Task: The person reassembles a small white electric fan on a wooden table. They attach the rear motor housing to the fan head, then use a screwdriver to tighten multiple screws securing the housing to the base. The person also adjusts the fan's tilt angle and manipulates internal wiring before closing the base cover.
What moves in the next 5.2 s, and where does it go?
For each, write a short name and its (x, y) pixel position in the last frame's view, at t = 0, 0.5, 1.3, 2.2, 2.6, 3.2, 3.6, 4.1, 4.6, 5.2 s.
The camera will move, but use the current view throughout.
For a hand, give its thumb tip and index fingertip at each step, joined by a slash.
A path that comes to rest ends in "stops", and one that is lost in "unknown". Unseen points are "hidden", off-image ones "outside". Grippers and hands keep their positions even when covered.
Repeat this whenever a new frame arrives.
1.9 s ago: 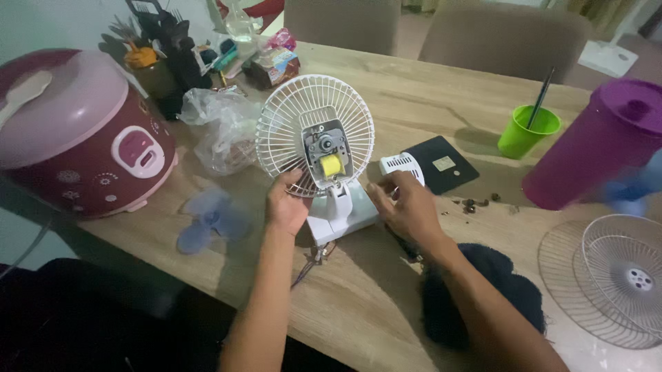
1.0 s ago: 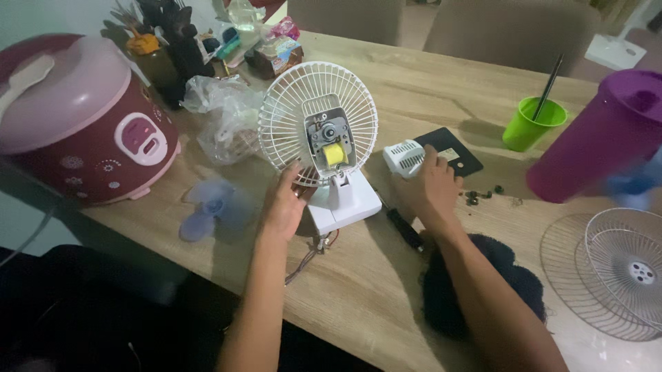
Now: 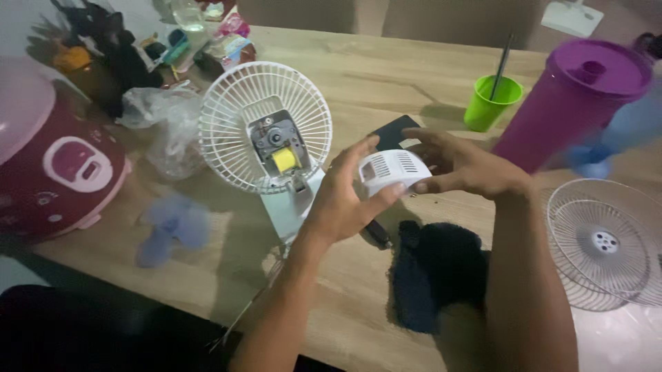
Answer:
white vented motor housing: (393, 172) (380, 160) (393, 174) (391, 185) (387, 189) (373, 172) (361, 169) (360, 165) (365, 172) (363, 173)
left hand: (400, 188)/(372, 136) (400, 183)/(355, 147) (387, 182)/(376, 157) (380, 179)/(381, 160) (384, 177)/(379, 162) (373, 167)/(360, 147) (379, 168)/(356, 153) (377, 171)/(355, 152) (383, 172)/(367, 150) (383, 170)/(366, 152)
right hand: (418, 190)/(409, 131) (414, 154)/(406, 143) (408, 136)/(404, 149) (395, 153)/(390, 154) (385, 161)/(385, 159) (380, 159)/(380, 144) (375, 166)/(375, 151) (371, 164)/(374, 149) (382, 162)/(385, 151) (377, 160)/(381, 153)

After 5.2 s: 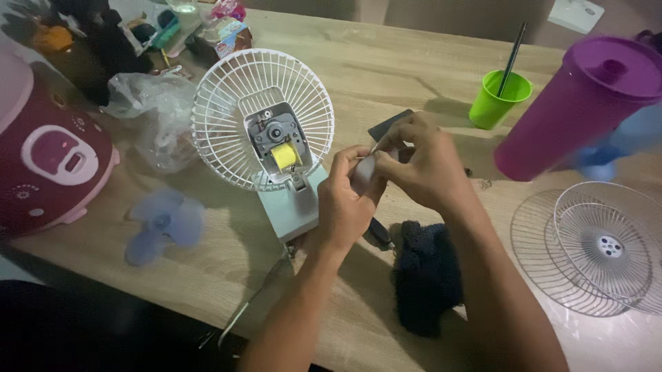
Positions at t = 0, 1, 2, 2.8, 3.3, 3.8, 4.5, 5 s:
white vented motor housing: (364, 172) (369, 173) (365, 166) (362, 170) (369, 174) (330, 164) (298, 155) (303, 155)
left hand: (386, 169)/(368, 149) (391, 171)/(370, 152) (383, 167)/(360, 151) (379, 171)/(359, 150) (378, 177)/(374, 153) (313, 144)/(312, 129) (264, 132)/(266, 120) (272, 132)/(273, 120)
right hand: (379, 158)/(383, 150) (382, 162)/(387, 155) (376, 155)/(380, 151) (373, 156)/(376, 151) (382, 160)/(380, 153) (338, 197)/(359, 114) (297, 209)/(333, 140) (293, 206)/(334, 152)

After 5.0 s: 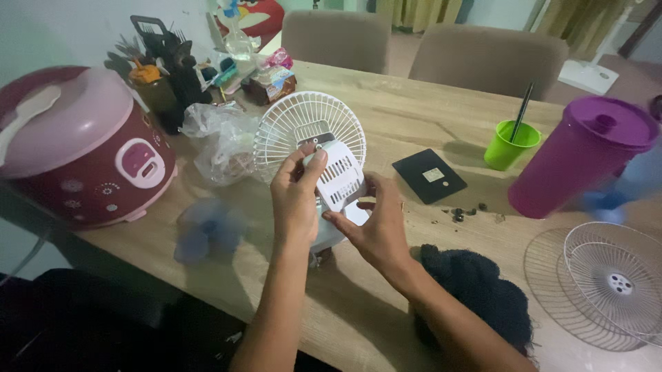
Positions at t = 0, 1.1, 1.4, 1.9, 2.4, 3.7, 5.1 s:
white vented motor housing: (339, 175) (333, 184) (332, 186) (334, 186) (335, 185) (334, 172) (346, 160)
left hand: (318, 154)/(317, 146) (301, 190)/(300, 188) (301, 206)/(303, 208) (317, 219)/(317, 216) (325, 222)/(329, 217) (333, 216)/(328, 217) (307, 206)/(308, 202)
right hand: (327, 217)/(365, 175) (344, 214)/(369, 155) (346, 212)/(361, 163) (353, 215)/(364, 158) (353, 194)/(354, 164) (328, 205)/(348, 173) (335, 183)/(354, 171)

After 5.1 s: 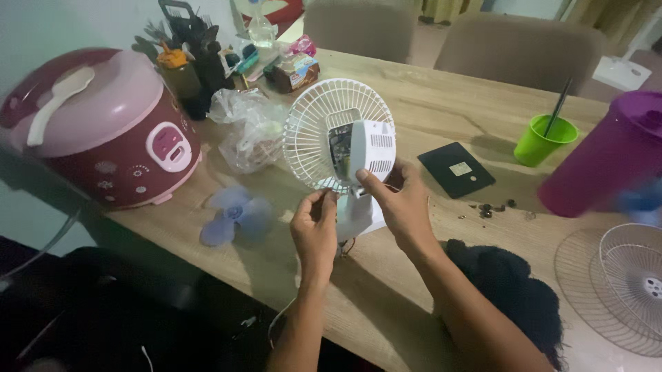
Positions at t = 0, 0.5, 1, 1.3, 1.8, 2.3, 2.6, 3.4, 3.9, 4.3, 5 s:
white vented motor housing: (373, 151) (372, 151) (364, 154) (361, 154) (361, 154) (359, 153) (358, 152) (356, 152) (352, 152) stops
left hand: (330, 195)/(331, 191) (315, 191)/(302, 189) (326, 174)/(297, 172) (335, 173)/(291, 168) (335, 174)/(285, 170) (330, 171)/(305, 172) (331, 173)/(304, 177) (335, 174)/(300, 178) (345, 175)/(294, 175) (342, 173)/(297, 168) (332, 178)/(286, 168)
right hand: (362, 173)/(380, 162) (363, 173)/(386, 156) (348, 185)/(384, 157) (345, 186)/(386, 153) (343, 188)/(385, 153) (346, 186)/(385, 149) (343, 187)/(382, 150) (341, 187)/(373, 153) (348, 192)/(380, 149) (375, 157)/(369, 155) (374, 160)/(372, 157)

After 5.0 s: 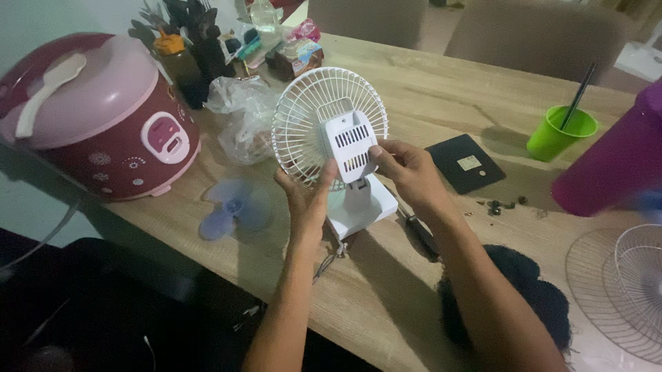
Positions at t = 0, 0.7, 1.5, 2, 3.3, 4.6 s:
black-handled screwdriver: (420, 234) (420, 234) (420, 234) (420, 234) (418, 231) (416, 201)
left hand: (332, 171)/(286, 160) (346, 179)/(291, 172) (309, 156)/(318, 153) (312, 161)/(320, 150) (351, 183)/(297, 167) (350, 174)/(307, 171)
right hand: (377, 152)/(375, 149) (372, 153)/(368, 148) (326, 156)/(374, 111) (329, 152)/(371, 111) (411, 238)/(428, 230) (417, 218)/(430, 208)

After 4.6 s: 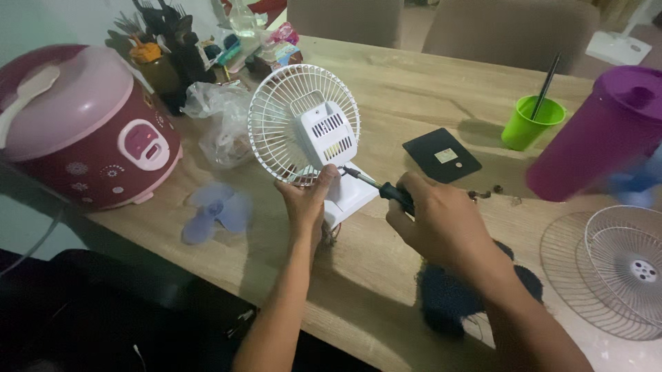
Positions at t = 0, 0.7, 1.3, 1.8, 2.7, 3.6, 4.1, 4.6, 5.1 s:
small white desk fan: (312, 146) (316, 142) (316, 142) (316, 143) (316, 143) (316, 141) (309, 139) (302, 128) (307, 126)
white vented motor housing: (328, 135) (332, 132) (332, 130) (332, 131) (333, 132) (332, 130) (327, 127) (325, 117) (335, 120)
black-handled screwdriver: (389, 191) (392, 188) (384, 177) (381, 175) (381, 177) (393, 176) (399, 169) (396, 170) (397, 175)
left hand: (330, 169)/(290, 169) (332, 169)/(291, 160) (334, 167)/(299, 165) (333, 168)/(292, 164) (335, 167)/(297, 163) (311, 168)/(307, 156) (304, 166)/(301, 150) (292, 149)/(288, 132) (298, 135)/(297, 121)
right hand: (393, 209)/(407, 199) (393, 203)/(405, 197) (384, 191)/(394, 170) (389, 185)/(396, 168) (385, 188)/(395, 157) (392, 187)/(407, 169) (400, 181)/(414, 157) (403, 187)/(414, 168) (387, 186)/(407, 161)

